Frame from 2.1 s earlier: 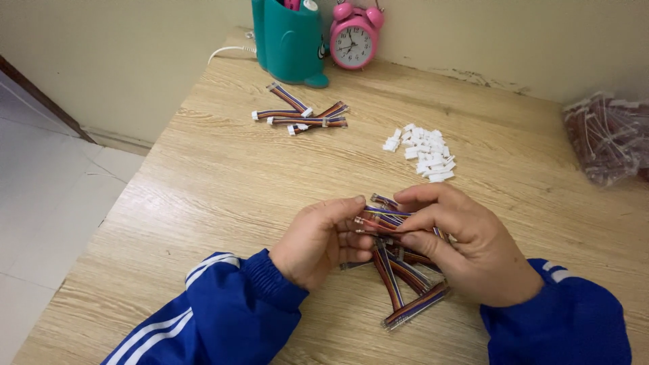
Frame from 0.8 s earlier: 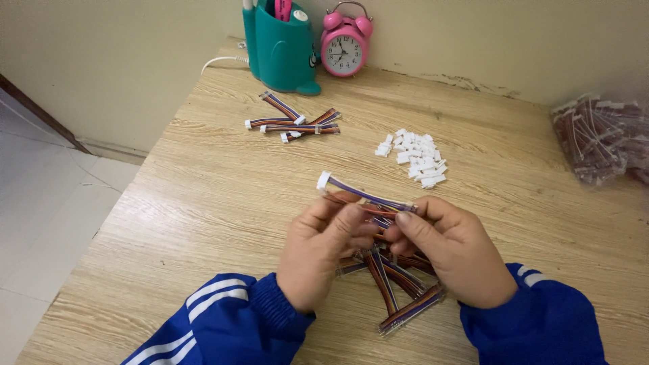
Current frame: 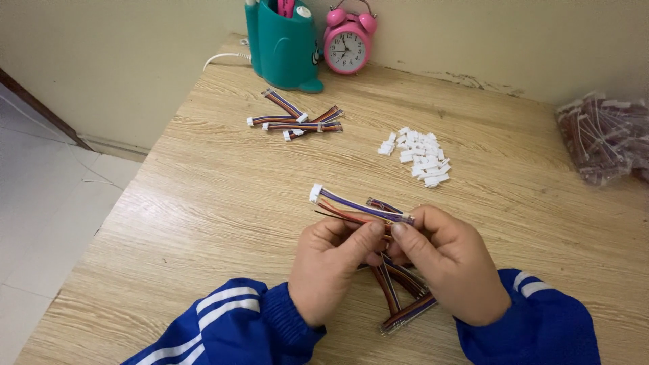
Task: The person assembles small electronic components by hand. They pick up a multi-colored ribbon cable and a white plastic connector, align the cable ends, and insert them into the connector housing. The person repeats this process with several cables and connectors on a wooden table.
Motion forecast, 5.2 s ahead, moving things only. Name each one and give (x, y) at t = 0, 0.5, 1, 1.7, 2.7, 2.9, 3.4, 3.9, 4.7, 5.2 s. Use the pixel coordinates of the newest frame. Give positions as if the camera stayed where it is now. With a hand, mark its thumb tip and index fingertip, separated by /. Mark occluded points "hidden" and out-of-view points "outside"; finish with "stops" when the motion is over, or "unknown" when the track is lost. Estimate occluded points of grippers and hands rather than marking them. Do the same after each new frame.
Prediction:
multi-colored ribbon cable with white connector: (360, 211) (371, 201) (370, 199) (378, 208) (382, 202) (387, 205) (389, 213) (383, 216) (391, 225) (388, 226)
left hand: (380, 228)/(386, 226) (342, 195)/(353, 203) (344, 198)/(359, 203) (370, 221)/(378, 220) (351, 199)/(355, 211) (358, 206)/(362, 210) (376, 227)/(380, 226) (380, 233)/(385, 227) (373, 223)/(376, 210) (358, 220)/(366, 209)
right hand: (397, 231)/(399, 246) (407, 222)/(408, 240) (408, 216)/(412, 229) (393, 222)/(394, 241) (399, 214)/(401, 232) (408, 214)/(447, 160) (390, 237)/(386, 222) (392, 244)/(380, 231) (394, 237)/(394, 247) (395, 248)/(393, 258)

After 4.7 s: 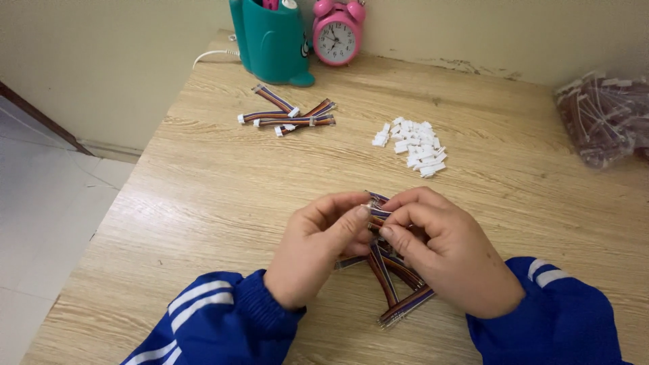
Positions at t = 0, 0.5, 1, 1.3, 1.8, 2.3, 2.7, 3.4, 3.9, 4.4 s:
multi-colored ribbon cable with white connector: (383, 216) (380, 218) (382, 229) (383, 230) stops
left hand: (365, 215)/(369, 201) (351, 213)/(359, 201) (355, 226)/(368, 214) (358, 228)/(369, 217) (357, 228)/(369, 217) (361, 231)/(374, 221) stops
right hand: (387, 228)/(387, 238) (387, 240)/(385, 249) (390, 241)/(395, 253) (390, 241)/(395, 253) (393, 240)/(399, 250) (394, 239)/(402, 250) (398, 240)/(404, 253) stops

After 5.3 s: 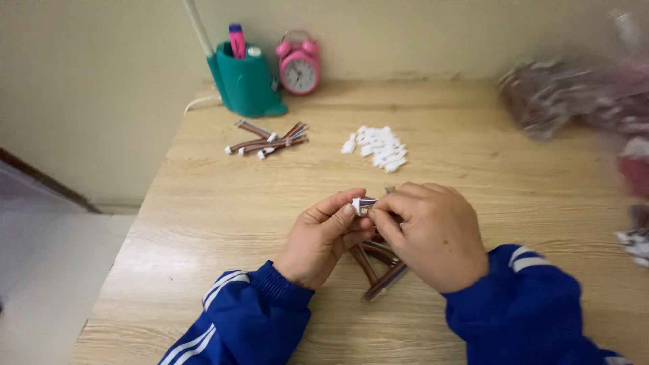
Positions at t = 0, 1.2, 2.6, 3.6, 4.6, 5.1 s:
multi-colored ribbon cable with white connector: (370, 205) (408, 186) (408, 195) (407, 197) (402, 192) (399, 189)
left hand: (354, 210)/(362, 194) (390, 190)/(398, 178) (389, 199)/(399, 186) (388, 203)/(394, 188) (385, 195)/(391, 183) (384, 189)/(388, 178)
right hand: (378, 209)/(382, 223) (414, 191)/(425, 208) (410, 202)/(418, 212) (412, 197)/(427, 216) (409, 192)/(418, 207) (403, 189)/(410, 204)

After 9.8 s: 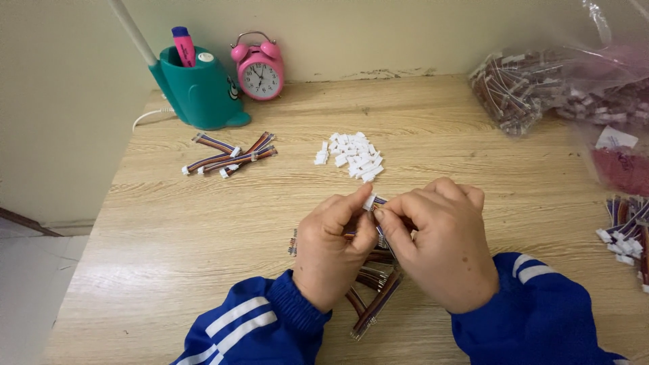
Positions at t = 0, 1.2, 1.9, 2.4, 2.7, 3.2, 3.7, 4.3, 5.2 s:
multi-colored ribbon cable with white connector: (381, 206) (382, 210) (382, 208) (380, 206) (381, 207) (382, 210) (378, 206) (389, 213) (386, 219)
left hand: (365, 214)/(371, 187) (369, 217)/(373, 201) (367, 214)/(367, 200) (366, 211)/(366, 198) (366, 214)/(368, 197) (370, 217)/(372, 201) (368, 213)/(369, 199) (363, 211)/(362, 198) (369, 211)/(381, 200)
right hand: (381, 212)/(390, 226) (387, 210)/(398, 228) (386, 211)/(396, 224) (383, 212)/(389, 221) (383, 217)/(389, 217) (386, 218)/(396, 226) (376, 218)/(380, 216) (372, 228)/(395, 190) (381, 226)/(381, 229)

